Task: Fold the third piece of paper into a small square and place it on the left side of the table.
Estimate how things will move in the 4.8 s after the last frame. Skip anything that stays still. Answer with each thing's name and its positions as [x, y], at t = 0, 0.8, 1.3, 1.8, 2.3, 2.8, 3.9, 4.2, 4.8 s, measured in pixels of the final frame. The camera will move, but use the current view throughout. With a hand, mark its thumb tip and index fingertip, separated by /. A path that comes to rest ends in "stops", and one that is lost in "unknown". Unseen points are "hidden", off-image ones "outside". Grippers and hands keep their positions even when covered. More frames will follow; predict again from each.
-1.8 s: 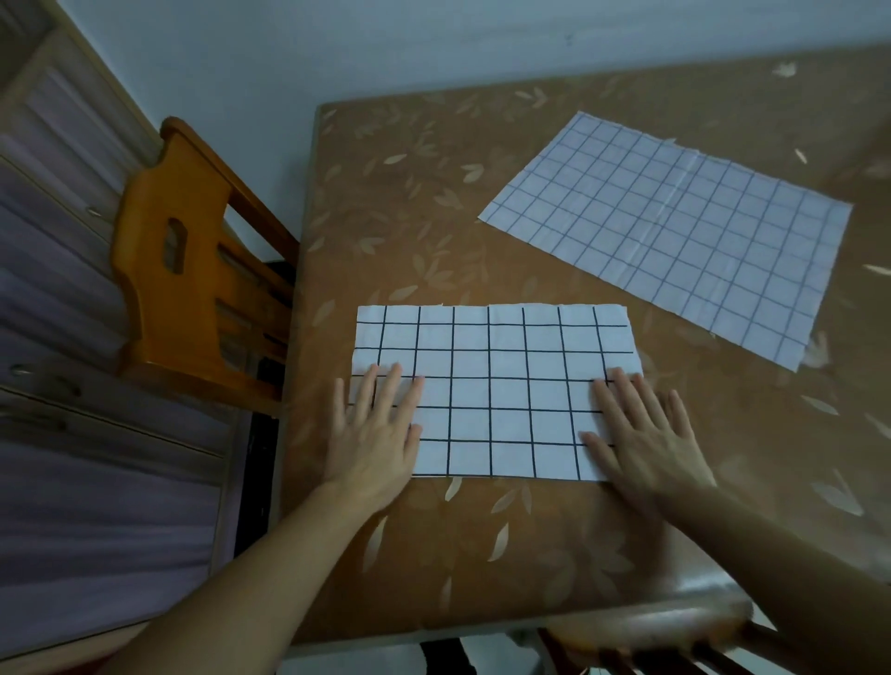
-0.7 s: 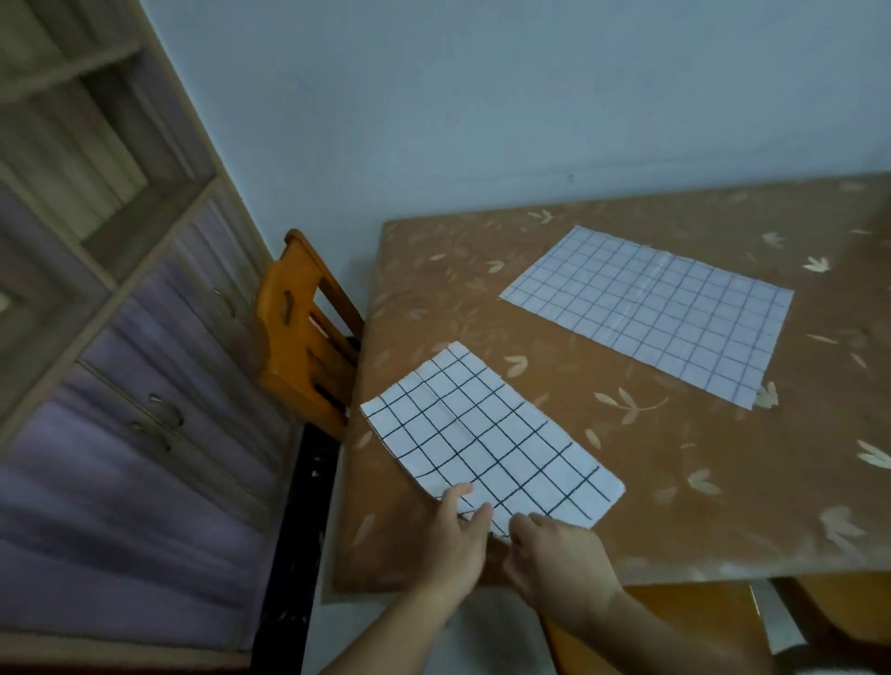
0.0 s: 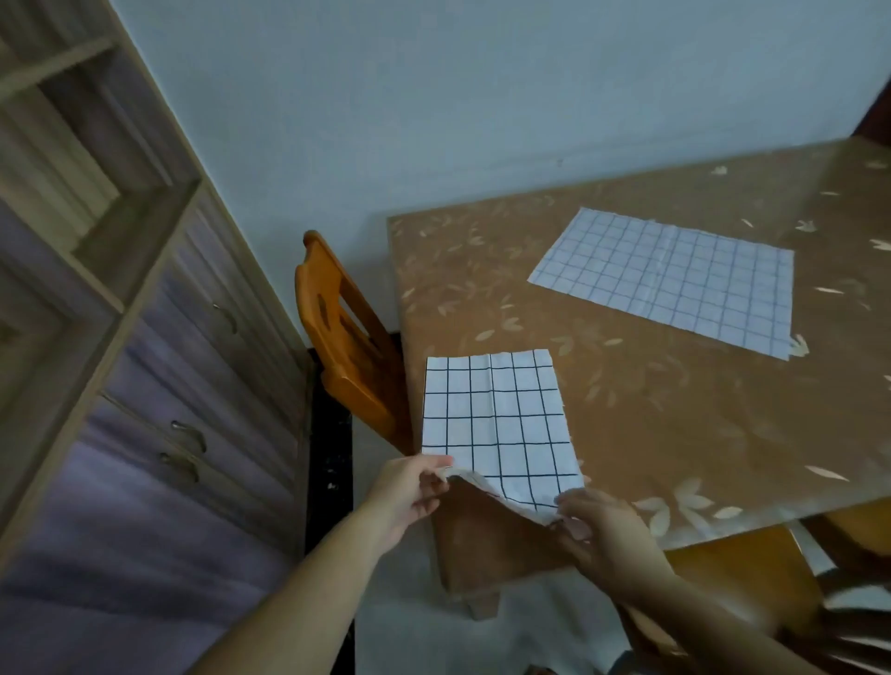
white grid-patterned paper sheet: [501, 437] [498, 402] [495, 401] [496, 398] [492, 392] [492, 392] [530, 407] [540, 378] [510, 548]
left hand: [446, 467]/[454, 467] [446, 398]/[437, 382] [443, 405]/[424, 372] [489, 410]/[489, 384] [483, 421]/[476, 382] [463, 419]/[462, 388] [522, 416]/[503, 428] [500, 363]/[510, 360] [447, 493]/[434, 467]
right hand: [560, 530]/[556, 528] [552, 400]/[549, 401] [542, 389]/[545, 403] [544, 384]/[547, 394] [469, 399]/[475, 377] [527, 406]/[534, 378] [549, 440]/[554, 399] [605, 402]/[620, 419] [566, 531]/[561, 531]

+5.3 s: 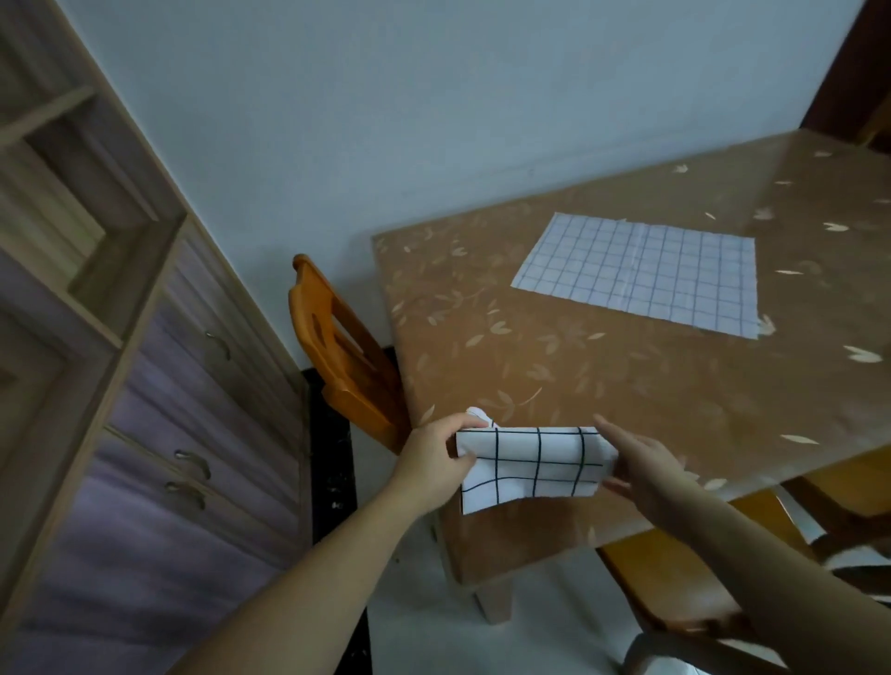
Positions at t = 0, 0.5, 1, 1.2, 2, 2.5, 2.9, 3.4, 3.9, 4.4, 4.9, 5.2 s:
white grid-patterned paper sheet: [533, 462] [531, 426] [525, 469] [526, 471] [513, 471] [524, 467] [505, 465] [503, 501] [500, 487] stops
left hand: [471, 450]/[488, 423] [478, 455]/[477, 444] [473, 478]/[472, 460] [515, 491]/[515, 456] [496, 491]/[478, 434] [443, 473]/[437, 442] [454, 517]/[458, 465] [489, 541]/[492, 535] [487, 502]/[484, 489] [477, 503]/[471, 475] [470, 488]/[461, 462] [476, 496]/[465, 454]
right hand: [585, 426]/[577, 438] [567, 463]/[568, 458] [574, 479]/[585, 499] [573, 471]/[583, 479] [549, 468]/[562, 435] [487, 501]/[483, 500] [495, 525]/[495, 521] [546, 572]/[534, 513] [537, 512]/[552, 538] [535, 489]/[557, 510] [530, 477]/[533, 489] [532, 482]/[540, 494]

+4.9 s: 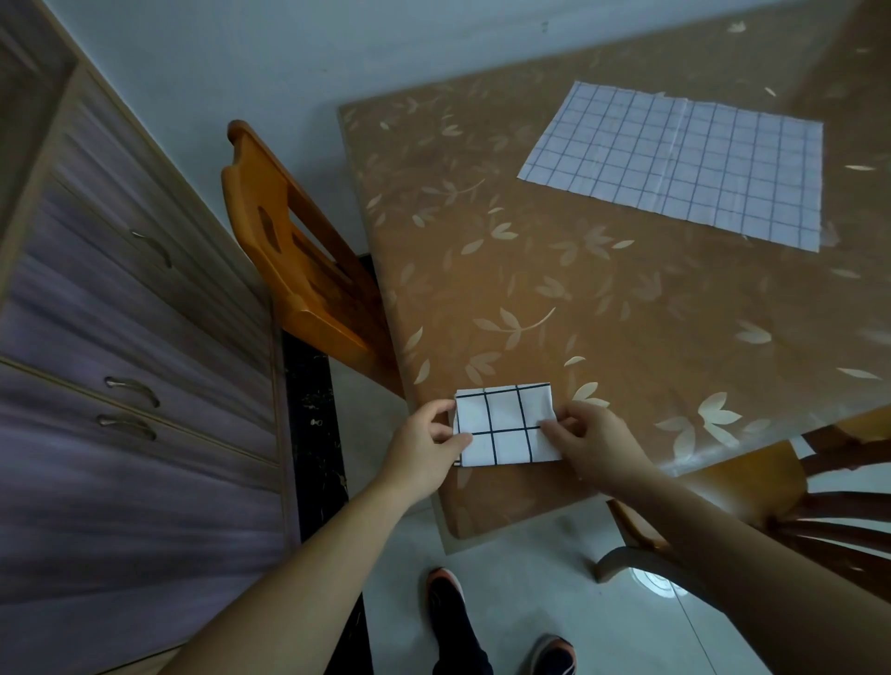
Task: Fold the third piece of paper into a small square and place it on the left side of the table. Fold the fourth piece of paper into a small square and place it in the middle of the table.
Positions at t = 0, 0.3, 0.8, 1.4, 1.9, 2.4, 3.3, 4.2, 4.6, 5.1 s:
white grid-patterned paper sheet: [507, 425] [506, 430] [510, 431] [507, 433] [512, 431] [507, 423] [623, 384] [632, 386] stops
left hand: [469, 430]/[456, 398] [476, 440]/[462, 389] [491, 447]/[496, 392] [482, 452]/[486, 393] [486, 455]/[480, 393] [493, 453]/[492, 371] [611, 378]/[591, 369] [821, 393]/[789, 328] outside outside
right hand: [543, 419]/[545, 433] [544, 424]/[554, 438] [526, 422]/[535, 397] [525, 422]/[540, 376] [548, 460]/[573, 442] [547, 425]/[550, 413] [656, 404]/[644, 392] outside outside outside

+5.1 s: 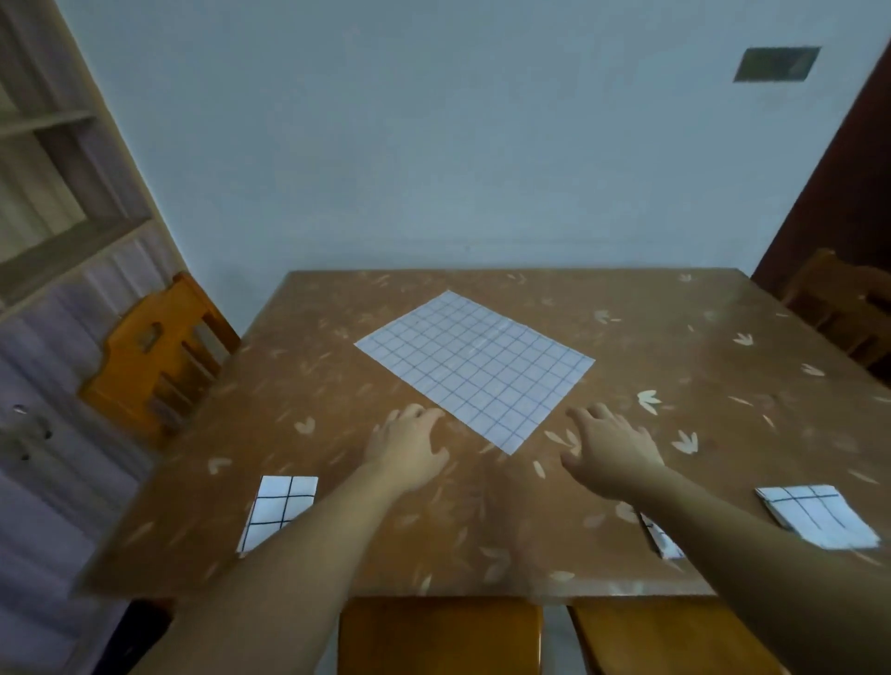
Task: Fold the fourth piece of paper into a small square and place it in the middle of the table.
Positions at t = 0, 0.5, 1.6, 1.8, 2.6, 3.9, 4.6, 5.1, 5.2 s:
white grid-patterned paper sheet: [475, 363] [481, 360] [463, 391] [461, 407] [465, 491] [459, 475] [461, 457] stops
left hand: [449, 442]/[445, 405] [513, 420]/[491, 397] [431, 436]/[434, 440] [400, 452]/[405, 452] [368, 560]/[376, 574] [430, 506]/[427, 467] [435, 471]/[432, 437] [434, 468]/[430, 434] [432, 462]/[428, 430]
right hand: [560, 445]/[567, 405] [539, 404]/[549, 383] [508, 440]/[504, 430] [483, 462]/[494, 463] [546, 575]/[551, 597] [468, 488]/[481, 460] [470, 460]/[485, 434] [470, 457]/[484, 429] [467, 451]/[481, 425]

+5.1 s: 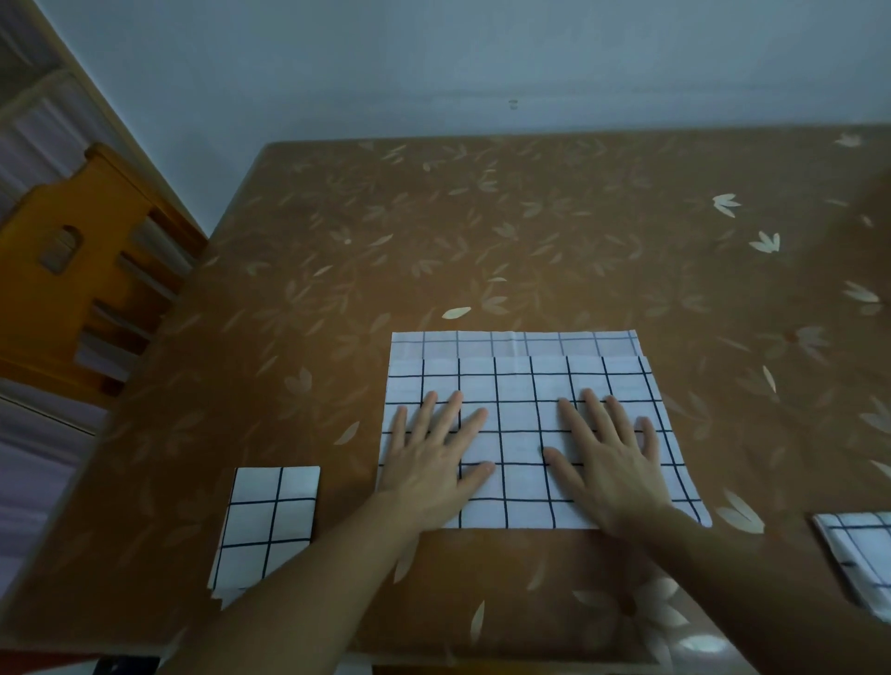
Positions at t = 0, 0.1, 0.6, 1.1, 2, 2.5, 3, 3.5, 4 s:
white grid-patterned paper sheet: [526, 430] [523, 425] [521, 415] [521, 415] [521, 415] [553, 428] [583, 477] [520, 540] [619, 526]
left hand: [492, 457]/[481, 401] [487, 446]/[477, 393] [487, 414]/[479, 366] [510, 455]/[504, 402] [524, 501]/[538, 476] [596, 524]/[586, 507] [599, 587]/[575, 571] [476, 646]/[446, 596] [492, 582]/[533, 566]
right hand: [550, 446]/[564, 394] [545, 434]/[559, 386] [544, 406]/[561, 364] [535, 411]/[556, 364] [643, 533]/[637, 485] [683, 526]/[667, 495] [650, 666]/[654, 643] [674, 665]/[681, 661] [731, 613]/[752, 621]

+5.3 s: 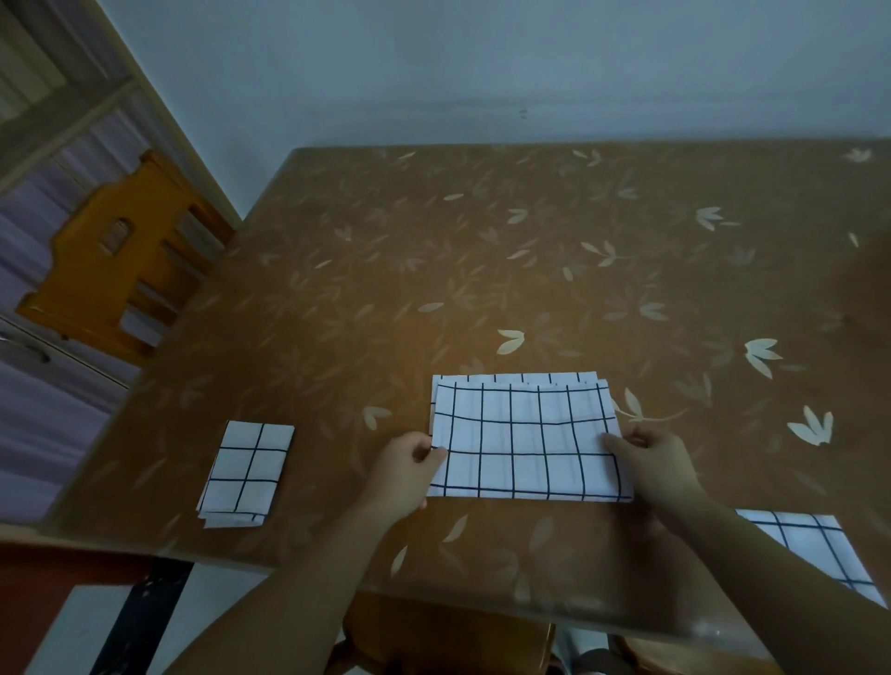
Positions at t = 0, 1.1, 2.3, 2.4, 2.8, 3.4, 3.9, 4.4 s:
white grid-patterned paper sheet: [528, 437] [523, 435] [520, 436] [523, 436] [523, 435] [494, 477] [517, 499] [528, 488]
left hand: [441, 443]/[434, 461] [514, 472]/[503, 423] [470, 495]/[485, 476] [477, 495]/[487, 473] [489, 518]/[496, 478] [449, 533]/[465, 529] [451, 526]/[428, 549] [461, 511]/[465, 504]
right hand: [604, 434]/[604, 443] [597, 408]/[613, 402] [572, 482]/[578, 446] [587, 516]/[581, 486] [579, 496]/[582, 483] [559, 568]/[546, 544] [567, 554]/[562, 556] [570, 483]/[568, 488]

